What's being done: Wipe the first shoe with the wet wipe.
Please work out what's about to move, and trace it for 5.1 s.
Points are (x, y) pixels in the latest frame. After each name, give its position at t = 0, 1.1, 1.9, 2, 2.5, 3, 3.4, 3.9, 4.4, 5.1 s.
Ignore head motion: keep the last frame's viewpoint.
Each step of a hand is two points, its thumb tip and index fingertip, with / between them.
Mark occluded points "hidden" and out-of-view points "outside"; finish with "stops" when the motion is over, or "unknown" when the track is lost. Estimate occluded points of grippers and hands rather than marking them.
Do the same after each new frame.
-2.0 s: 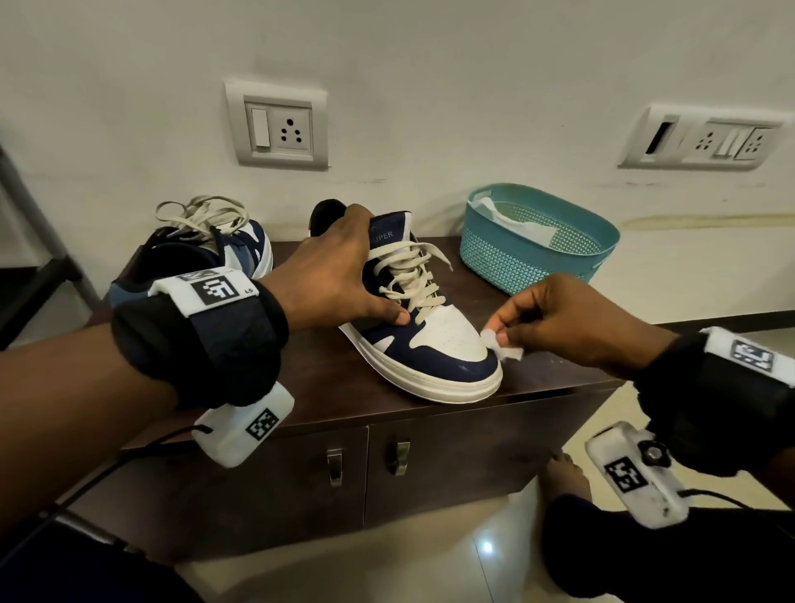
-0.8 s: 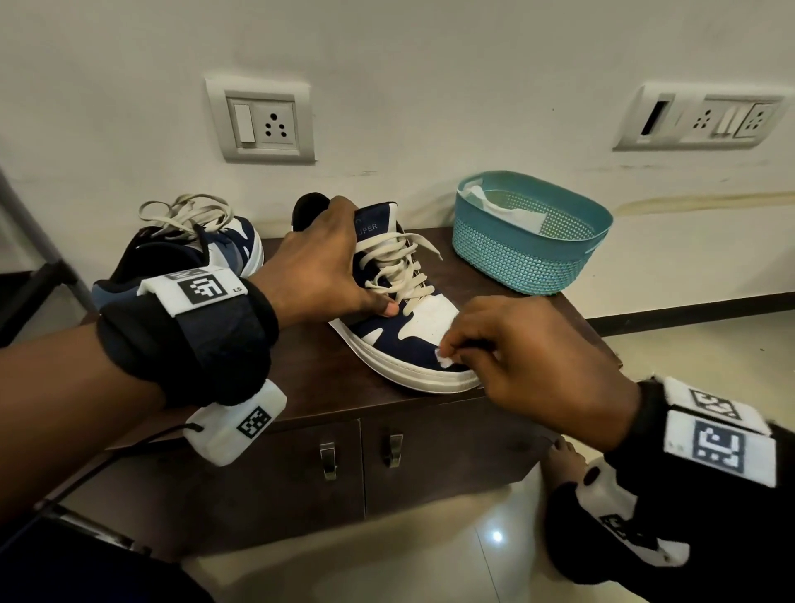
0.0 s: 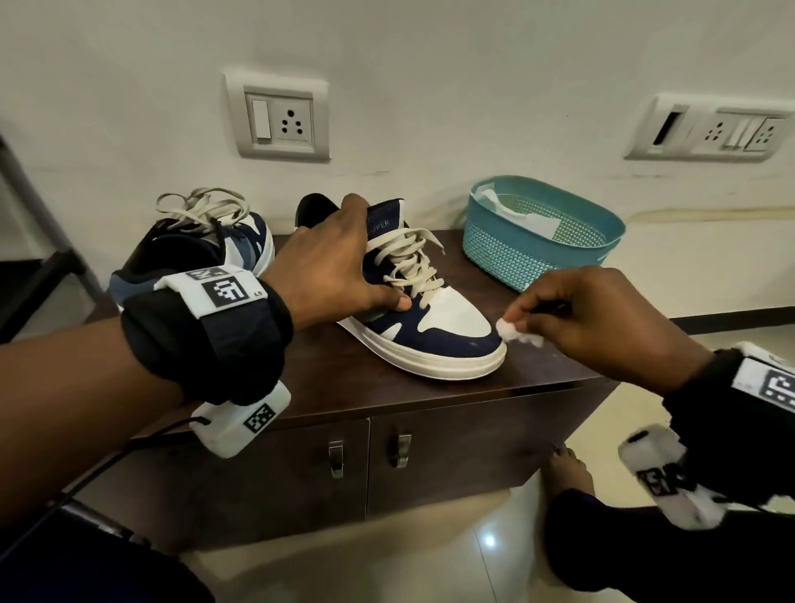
white wet wipe: (514, 332) (523, 310) (493, 306) (494, 310) (473, 290) (498, 313) (429, 304) (428, 317) (465, 299) (439, 305)
right hand: (519, 326)/(507, 325) (529, 370)/(512, 374) (493, 310)/(485, 303) (497, 314)/(487, 309) (471, 292)/(469, 285) (494, 306)/(486, 303) (435, 306)/(423, 301) (435, 309)/(419, 309) (464, 303)/(450, 300) (445, 310)/(438, 299)

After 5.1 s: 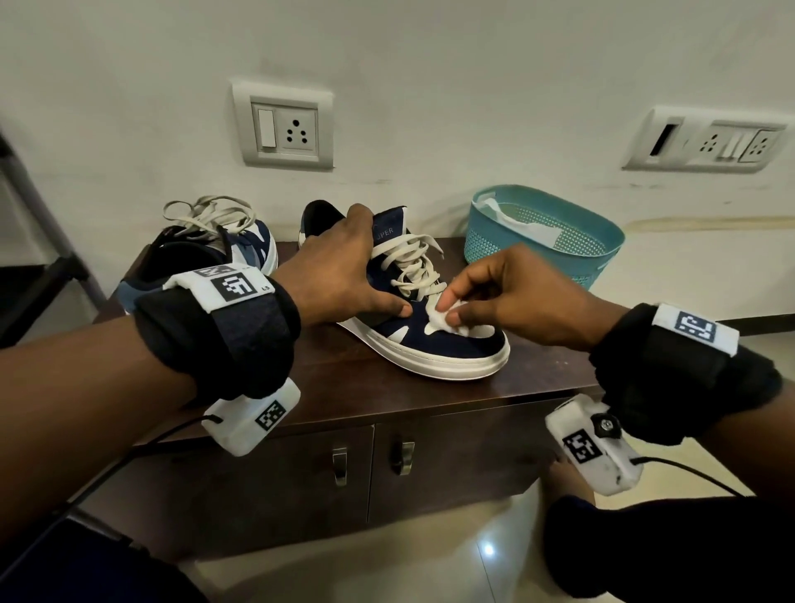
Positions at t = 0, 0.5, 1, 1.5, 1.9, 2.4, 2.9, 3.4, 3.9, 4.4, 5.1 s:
navy and white sneaker: (405, 296) (406, 296) (406, 295) (405, 295) (406, 296) (407, 297) (407, 296) (406, 297) (389, 281) stops
white wet wipe: (443, 313) (440, 322) (453, 306) (468, 296) (476, 299) (465, 341) (499, 319) (475, 288) (446, 306) (403, 327) (425, 315)
left hand: (411, 312)/(371, 243) (411, 312)/(372, 244) (411, 312)/(371, 244) (413, 311)/(372, 244) (412, 311)/(372, 244) (413, 311)/(372, 243) (412, 310)/(373, 243) (410, 314)/(372, 245) (364, 286)/(337, 207) (395, 375)/(357, 283) (389, 372)/(353, 287)
right hand: (450, 318)/(443, 307) (446, 323)/(442, 311) (459, 308)/(450, 300) (473, 299)/(462, 290) (479, 315)/(468, 307) (471, 339)/(458, 330) (499, 321)/(487, 315) (483, 289)/(474, 284) (453, 308)/(448, 299) (399, 330)/(392, 320) (432, 315)/(419, 309)

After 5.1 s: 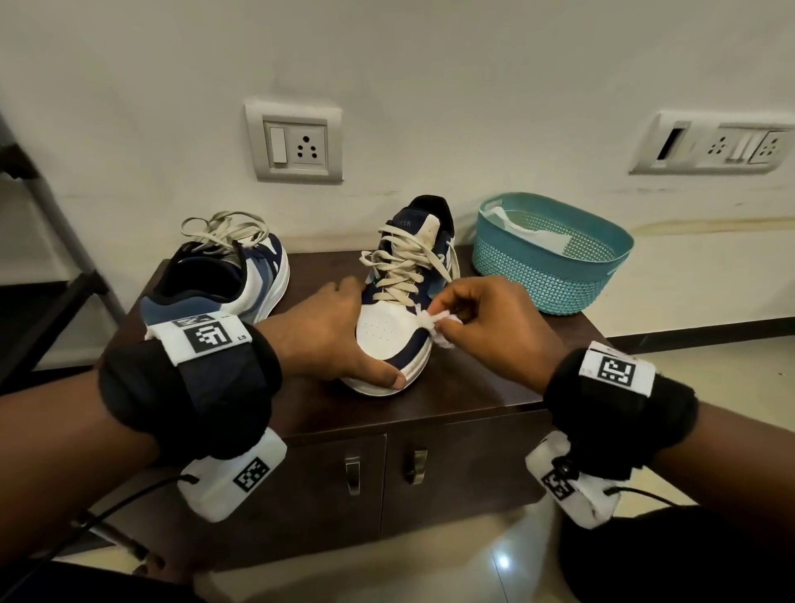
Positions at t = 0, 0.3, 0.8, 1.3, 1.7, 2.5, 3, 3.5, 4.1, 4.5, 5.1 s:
navy and white sneaker: (401, 291) (400, 292) (400, 291) (403, 292) (406, 291) (372, 280) (378, 280) stops
white wet wipe: (435, 323) (427, 350) (432, 341) (448, 326) (442, 329) (423, 281) (422, 269) (405, 290) (347, 347) (366, 329) (397, 307)
left hand: (401, 381)/(363, 297) (399, 382)/(364, 297) (399, 382)/(365, 293) (418, 358)/(366, 304) (431, 354)/(368, 301) (399, 273)/(391, 317) (402, 274)/(396, 316) (396, 275)/(393, 320) (404, 273)/(395, 328) (401, 273)/(395, 327) (397, 276)/(391, 316)
right hand: (441, 324)/(429, 318) (426, 351)/(421, 346) (431, 338)/(429, 334) (453, 327)/(444, 322) (446, 330)/(437, 326) (428, 282)/(416, 271) (435, 277)/(417, 269) (418, 293)/(400, 287) (384, 372)/(347, 382) (402, 356)/(372, 356) (411, 312)/(393, 305)

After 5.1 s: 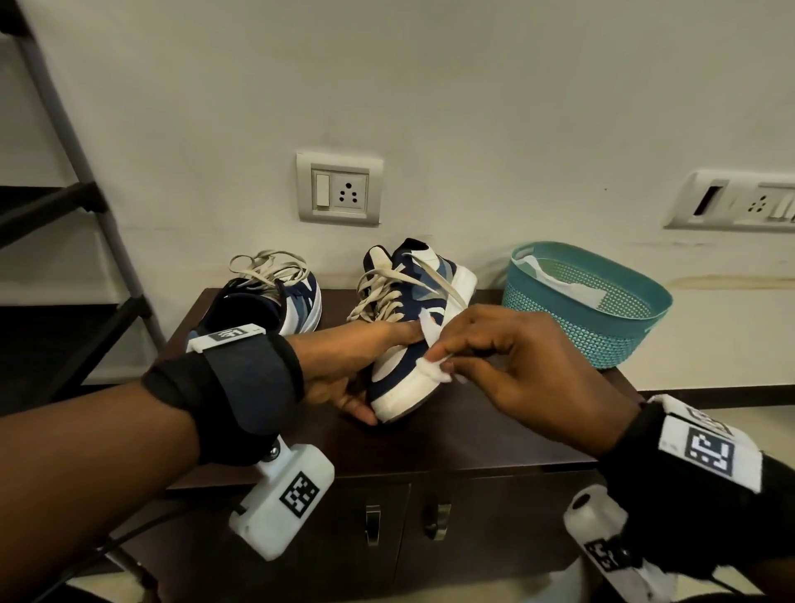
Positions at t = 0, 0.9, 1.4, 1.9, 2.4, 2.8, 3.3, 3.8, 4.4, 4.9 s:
white wet wipe: (431, 356) (452, 324) (455, 324) (436, 348) (447, 341) (455, 337) (448, 341) (472, 315) (421, 333) (423, 334)
left hand: (431, 323)/(421, 361) (446, 378)/(422, 367) (449, 376)/(417, 369) (440, 370)/(418, 372) (439, 371)/(415, 368) (438, 375)/(417, 371) (417, 398)/(397, 365) (420, 403)/(395, 365) (416, 394)/(396, 368) (419, 397)/(400, 364)
right hand: (445, 362)/(428, 354) (462, 318)/(443, 314) (468, 318)/(445, 316) (443, 342)/(424, 340) (458, 333)/(437, 329) (465, 328)/(442, 324) (458, 341)/(448, 328) (478, 318)/(470, 307) (441, 344)/(423, 338) (443, 339)/(427, 326)

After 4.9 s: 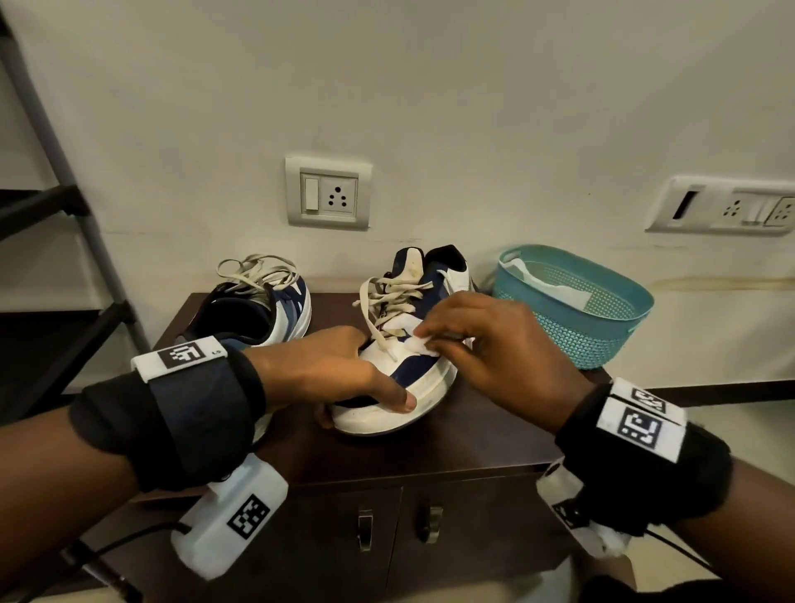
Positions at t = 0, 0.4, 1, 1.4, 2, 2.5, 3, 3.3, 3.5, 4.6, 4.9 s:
white wet wipe: (415, 337) (425, 323) (414, 334) (422, 334) (435, 322) (412, 332) (442, 332) (420, 352) (457, 335) (435, 349) (474, 300)
left hand: (411, 400)/(392, 367) (419, 404)/(399, 369) (423, 416)/(397, 369) (424, 411)/(401, 373) (410, 398)/(398, 376) (410, 391)/(399, 376) (412, 388)/(397, 376) (410, 387)/(397, 379) (411, 387)/(396, 378) (407, 383)/(387, 383) (395, 398)/(382, 400)
right hand: (434, 341)/(418, 330) (437, 327)/(421, 318) (432, 342)/(415, 333) (438, 342)/(425, 332) (450, 322)/(441, 310) (433, 352)/(419, 344) (452, 334)/(437, 326) (430, 359)/(417, 351) (462, 335)/(447, 329) (443, 349)/(432, 339) (484, 297)/(473, 291)

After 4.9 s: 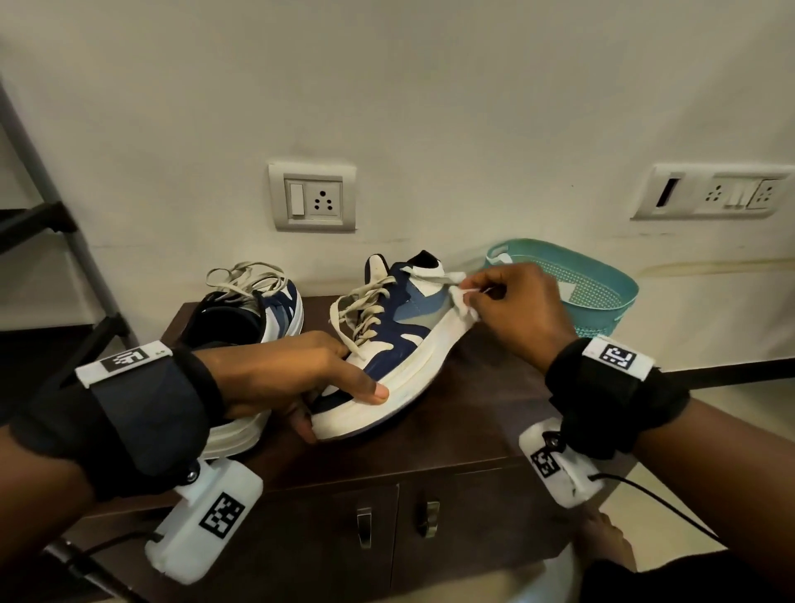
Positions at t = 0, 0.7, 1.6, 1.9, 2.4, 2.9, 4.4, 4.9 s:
navy and white sneaker: (390, 338) (372, 343) (375, 341) (377, 343) (375, 343) (371, 343) (371, 350) (373, 350)
white wet wipe: (461, 297) (412, 331) (466, 239) (380, 312) (403, 289) (430, 292) (352, 307) (378, 279)
left hand: (385, 398)/(373, 400) (400, 362)/(384, 374) (397, 367)/(371, 385) (404, 369)/(385, 375) (397, 366)/(375, 376) (391, 362)/(361, 385) (401, 379)/(385, 367) (405, 380)/(386, 368)
right hand: (470, 294)/(460, 288) (425, 334)/(410, 327) (485, 247)/(471, 240) (402, 319)/(386, 313) (421, 296)/(406, 291) (444, 299)/(429, 295) (387, 319)/(363, 324) (399, 291)/(379, 288)

